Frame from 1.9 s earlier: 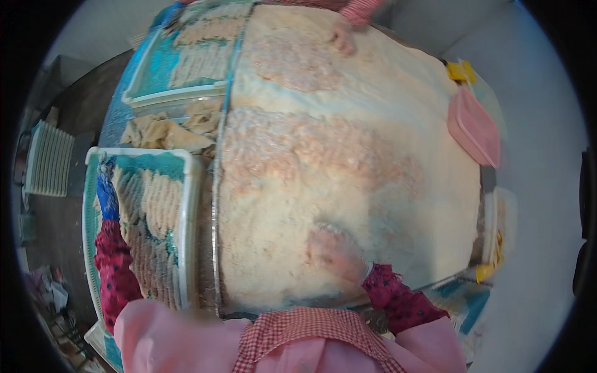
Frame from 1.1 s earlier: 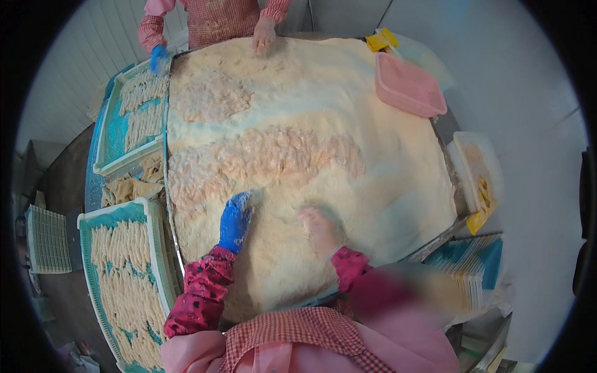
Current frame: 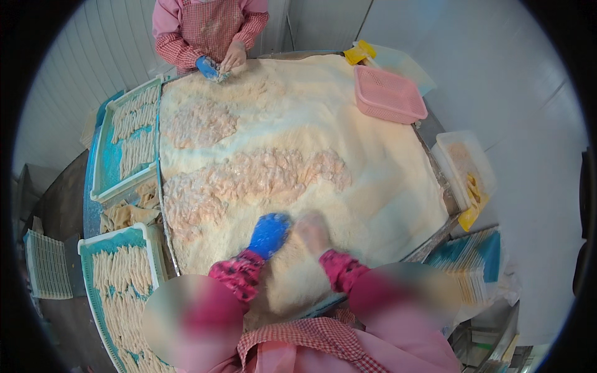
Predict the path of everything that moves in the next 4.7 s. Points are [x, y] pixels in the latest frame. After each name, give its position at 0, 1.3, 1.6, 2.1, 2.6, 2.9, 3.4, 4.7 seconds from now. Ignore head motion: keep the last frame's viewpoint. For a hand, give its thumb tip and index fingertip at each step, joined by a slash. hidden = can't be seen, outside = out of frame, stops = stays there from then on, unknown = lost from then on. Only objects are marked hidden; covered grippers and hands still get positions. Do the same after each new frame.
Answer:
breaded chicken strip: [288, 231] [246, 263] [234, 266] [263, 262] [249, 263] [178, 285] [213, 286] [247, 275]
left hand: [287, 236]/[288, 227] [251, 273]/[251, 263] [223, 262]/[227, 250] [256, 259]/[267, 245] [237, 264]/[244, 250] [163, 282]/[177, 278] [202, 277]/[211, 271] [261, 313]/[239, 263]
right hand: [306, 228]/[302, 224] [287, 251]/[285, 241] [285, 252]/[284, 245] [250, 282]/[235, 264] [240, 274]/[225, 251] [218, 287]/[211, 285] [290, 239]/[284, 236] [259, 311]/[244, 268]

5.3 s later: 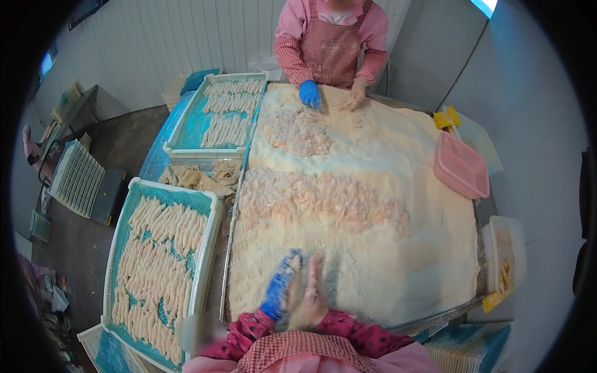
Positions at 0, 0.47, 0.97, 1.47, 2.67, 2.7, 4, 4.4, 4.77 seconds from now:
breaded chicken strip: [298, 283] [298, 279] [250, 281] [119, 206] hidden hidden hidden hidden hidden
breaded chicken strip: hidden hidden hidden hidden [316, 268] [315, 271] [271, 265] [266, 274] [279, 277]
left hand: [300, 281]/[295, 257] [303, 300]/[295, 258] [232, 262]/[248, 252] [111, 203]/[118, 198] [313, 279]/[315, 267] [312, 282]/[315, 270] [276, 269]/[275, 258] [260, 265]/[268, 258] [271, 267]/[286, 256]
right hand: [306, 298]/[313, 262] [300, 307]/[301, 265] [284, 216]/[289, 194] [303, 186]/[300, 180] [309, 234]/[312, 225] [302, 229]/[305, 220] [315, 264]/[312, 255] [317, 274]/[314, 265] [291, 294]/[284, 282]

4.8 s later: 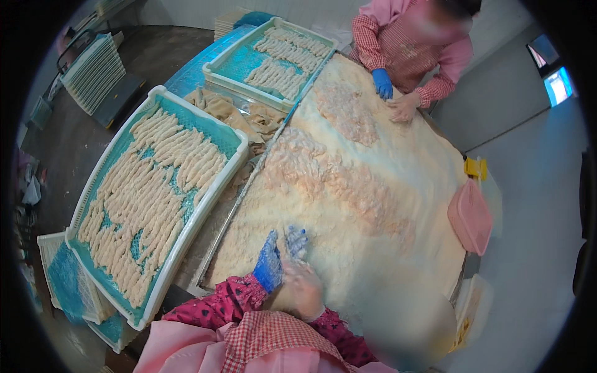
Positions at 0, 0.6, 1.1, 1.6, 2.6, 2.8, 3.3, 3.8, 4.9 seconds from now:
breaded chicken strip: [284, 250] [303, 248] [124, 164] [100, 164] hidden hidden hidden hidden hidden
breaded chicken strip: hidden hidden hidden hidden [292, 241] [298, 240] [275, 243] [297, 232] [311, 259]
left hand: [277, 235]/[296, 230] [293, 249]/[300, 236] [107, 160]/[118, 149] [90, 149]/[106, 151] [215, 227]/[215, 209] [288, 246]/[289, 229] [273, 249]/[279, 240] [292, 232]/[294, 224] [296, 249]/[302, 235]
right hand: [292, 273]/[291, 258] [293, 253]/[297, 224] [321, 172]/[322, 164] [322, 169]/[325, 164] [316, 249]/[326, 234] [307, 251]/[315, 239] [324, 257]/[326, 248] [329, 262]/[333, 251] [314, 252]/[322, 225]

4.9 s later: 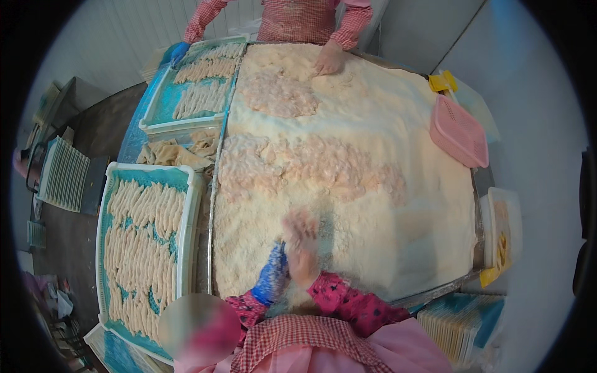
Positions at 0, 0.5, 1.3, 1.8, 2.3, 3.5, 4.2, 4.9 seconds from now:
white perforated plastic tray: [119, 354] [119, 354] [119, 354] [119, 354] [119, 354] [138, 358] outside [132, 273]
light blue plastic liner sheet: [121, 354] [121, 354] [121, 354] [121, 354] [121, 354] [136, 362] outside [127, 257]
breaded chicken strip: [288, 254] [281, 254] [150, 262] [101, 307] [108, 308] [108, 308] [108, 308] hidden
left hand: [276, 248]/[278, 232] [281, 243]/[281, 244] [156, 258]/[149, 247] [93, 309]/[97, 301] [127, 369]/[124, 371] outside outside [141, 341]/[140, 336]
right hand: [285, 247]/[284, 216] [328, 243]/[328, 226] [344, 186]/[340, 175] [359, 180]/[360, 171] [341, 246]/[336, 238] [348, 275]/[344, 264] [261, 265]/[249, 248] [176, 285]/[176, 248]

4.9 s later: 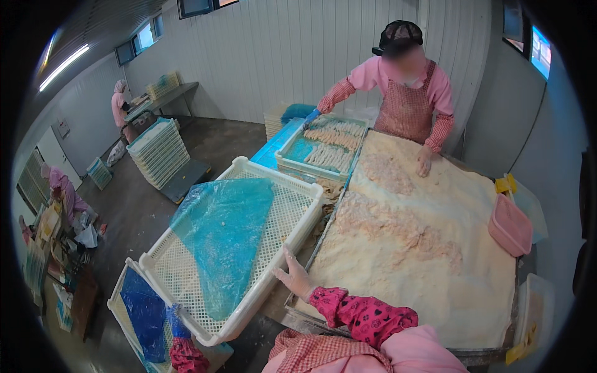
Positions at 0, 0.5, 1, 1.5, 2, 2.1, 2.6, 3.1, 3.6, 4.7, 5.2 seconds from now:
light blue plastic liner sheet: [227, 235] [220, 236] [225, 229] [227, 213] [218, 205] [213, 207] [218, 233] [194, 187] [206, 213] [172, 170] [198, 208]
left hand: [175, 304]/[176, 301] [200, 294]/[192, 273] [198, 254]/[210, 243] [202, 216]/[202, 210] [204, 207]/[204, 193] [204, 220]/[204, 207] [190, 225]/[193, 216] [155, 125]/[152, 108] [150, 156]/[154, 140] [80, 194]/[79, 179] [169, 303]/[171, 292]
right hand: [274, 268]/[288, 244] [283, 262]/[288, 240] [231, 301]/[233, 272] [215, 274]/[234, 238] [252, 241]/[261, 208] [263, 242]/[268, 220] [272, 219]/[269, 211] [237, 194]/[245, 181] [213, 191]/[213, 160] [242, 100]/[237, 96] [286, 183]/[278, 184]

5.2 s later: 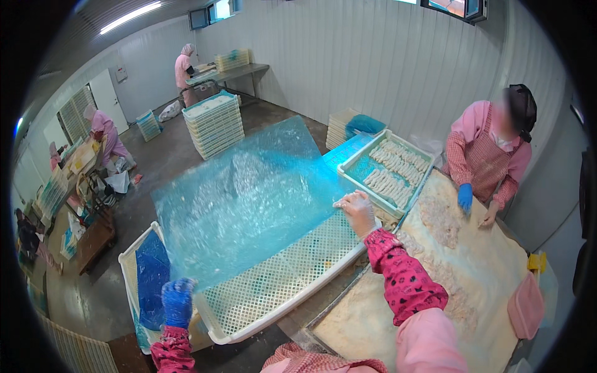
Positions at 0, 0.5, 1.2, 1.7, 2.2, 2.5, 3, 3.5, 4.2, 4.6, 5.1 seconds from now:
light blue plastic liner sheet: [247, 207] [278, 241] stops
breaded chicken strip: hidden hidden [445, 315] [445, 315] [415, 312] [414, 309] [415, 317] [435, 335] [368, 239] [358, 242] hidden
left hand: [188, 291]/[193, 282] [229, 322]/[233, 312] [407, 313]/[410, 303] [387, 333]/[392, 323] [381, 323]/[386, 313] [389, 317]/[392, 310] [386, 319]/[388, 312] [399, 325]/[401, 319] [348, 239]/[351, 238] [339, 237]/[338, 226] [398, 335]/[407, 323]
right hand: [346, 209]/[338, 207] [363, 239]/[363, 231] [426, 332]/[435, 331] [419, 326]/[427, 323] [399, 332]/[404, 319] [426, 335]/[430, 328] [406, 343]/[410, 333] [401, 329]/[409, 313] [403, 333]/[405, 326] [411, 317]/[411, 313] [428, 327]/[428, 322]

